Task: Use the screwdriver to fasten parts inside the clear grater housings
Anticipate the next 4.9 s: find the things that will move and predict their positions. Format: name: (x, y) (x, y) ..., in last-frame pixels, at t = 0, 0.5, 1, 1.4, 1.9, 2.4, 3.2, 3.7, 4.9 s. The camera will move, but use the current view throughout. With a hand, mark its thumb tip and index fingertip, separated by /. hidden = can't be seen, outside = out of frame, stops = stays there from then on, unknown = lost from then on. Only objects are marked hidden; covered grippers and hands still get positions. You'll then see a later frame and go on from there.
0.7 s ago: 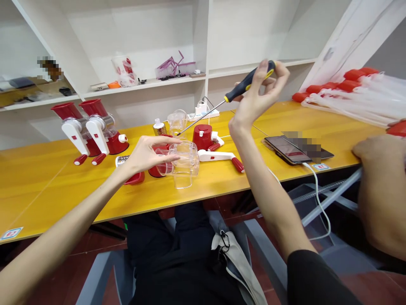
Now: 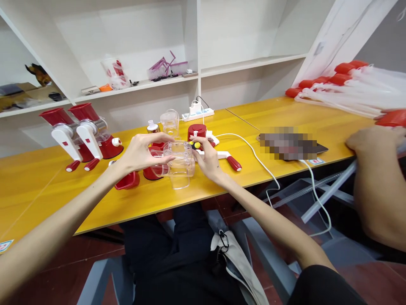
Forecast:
black and yellow screwdriver: (193, 146) (194, 163) hidden hidden hidden hidden hidden (195, 163) (234, 86)
left hand: (174, 157)/(173, 144) (175, 157)/(175, 143) (171, 156)/(172, 142) (174, 155)/(167, 142) (169, 152)/(170, 150) (158, 153)/(167, 149) (172, 154)/(172, 140) (173, 156)/(171, 139) (173, 160)/(172, 147)
right hand: (189, 150)/(189, 140) (187, 162)/(187, 155) (171, 160)/(172, 136) (169, 158)/(170, 141) (170, 157)/(169, 140) (173, 155)/(168, 144) (171, 155)/(170, 138) (193, 161)/(197, 156) (275, 40)/(270, 55)

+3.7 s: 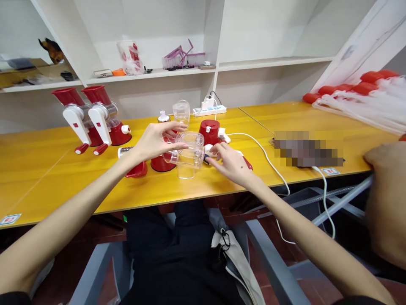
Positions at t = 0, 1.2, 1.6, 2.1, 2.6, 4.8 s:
black and yellow screwdriver: (206, 158) (269, 79) (223, 71) (205, 69) (206, 67) hidden
left hand: (189, 148)/(187, 131) (188, 153)/(186, 139) (185, 157)/(183, 142) (186, 156)/(184, 140) (187, 155)/(187, 138) (186, 148)/(184, 135)
right hand: (205, 157)/(209, 152) (340, 25)/(323, 44) outside outside outside unknown

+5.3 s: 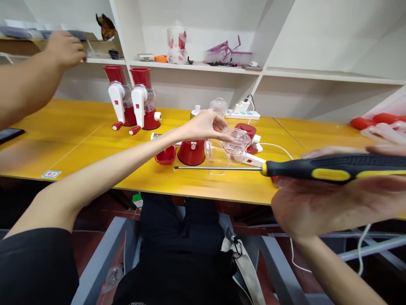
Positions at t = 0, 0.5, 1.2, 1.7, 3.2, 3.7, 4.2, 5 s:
black and yellow screwdriver: hidden (189, 163) (304, 175) (403, 186) (277, 172) stops
clear plastic grater housing: (225, 152) (226, 149) (226, 148) (230, 150) (226, 154) (229, 159) (229, 159) (235, 160)
left hand: (232, 143)/(227, 132) (231, 144)/(227, 134) (235, 143)/(229, 131) (233, 142)/(227, 130) (228, 148)/(229, 133) (230, 149)/(228, 135) (231, 147)/(228, 136) (237, 161)/(242, 136)

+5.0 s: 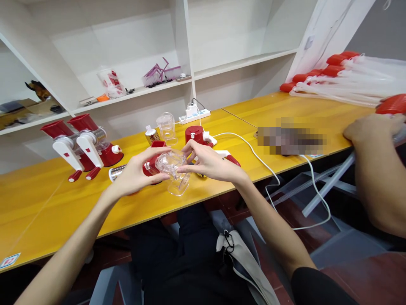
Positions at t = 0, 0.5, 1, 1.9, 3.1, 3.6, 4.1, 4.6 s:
black and yellow screwdriver: (200, 174) (200, 174) (193, 169) (137, 121) (147, 100) (153, 104) (167, 102) (221, 133)
clear plastic grater housing: (174, 172) (173, 169) (167, 169) (172, 175) (172, 174) (168, 177) (165, 178) (168, 175)
clear round cover plate: (169, 162) (168, 162) (159, 169) (144, 178) (144, 179) (138, 180) (137, 175) (141, 163)
left hand: (172, 174)/(173, 149) (174, 175)/(170, 163) (170, 183)/(158, 157) (157, 192)/(147, 161) (158, 190)/(148, 159) (135, 187)/(139, 185) (135, 170)/(141, 182) (130, 160)/(134, 168)
right hand: (175, 171)/(183, 157) (189, 168)/(191, 160) (196, 175)/(199, 168) (119, 63)/(173, 71) (136, 67)/(140, 81) (138, 70)/(144, 82) (162, 63)/(167, 77) (244, 124)/(246, 122)

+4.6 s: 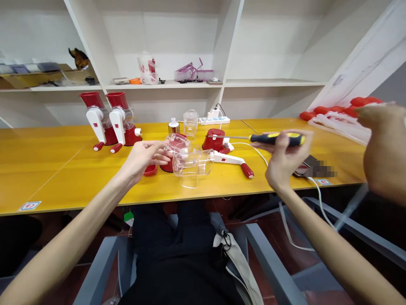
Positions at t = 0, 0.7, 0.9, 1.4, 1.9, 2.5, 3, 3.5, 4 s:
black and yellow screwdriver: (252, 138) (207, 165) stops
clear round cover plate: (177, 146) (162, 222) (176, 242) (194, 228) (194, 229) (197, 233) (210, 229) (227, 235) (226, 224)
left hand: (170, 141)/(169, 149) (154, 217)/(154, 224) (170, 233)/(169, 240) (185, 222)/(188, 224) (185, 223)/(186, 226) (191, 225)/(191, 224) (185, 204)/(203, 208) (210, 207)/(225, 205) (173, 183)/(158, 193)
right hand: (281, 134)/(281, 133) (204, 167)/(205, 161) (220, 178)/(217, 172) (190, 226)/(187, 231) (190, 228)/(189, 232) (187, 231)/(183, 229) (205, 230)/(195, 220) (225, 231)/(213, 215) (227, 224)/(221, 210)

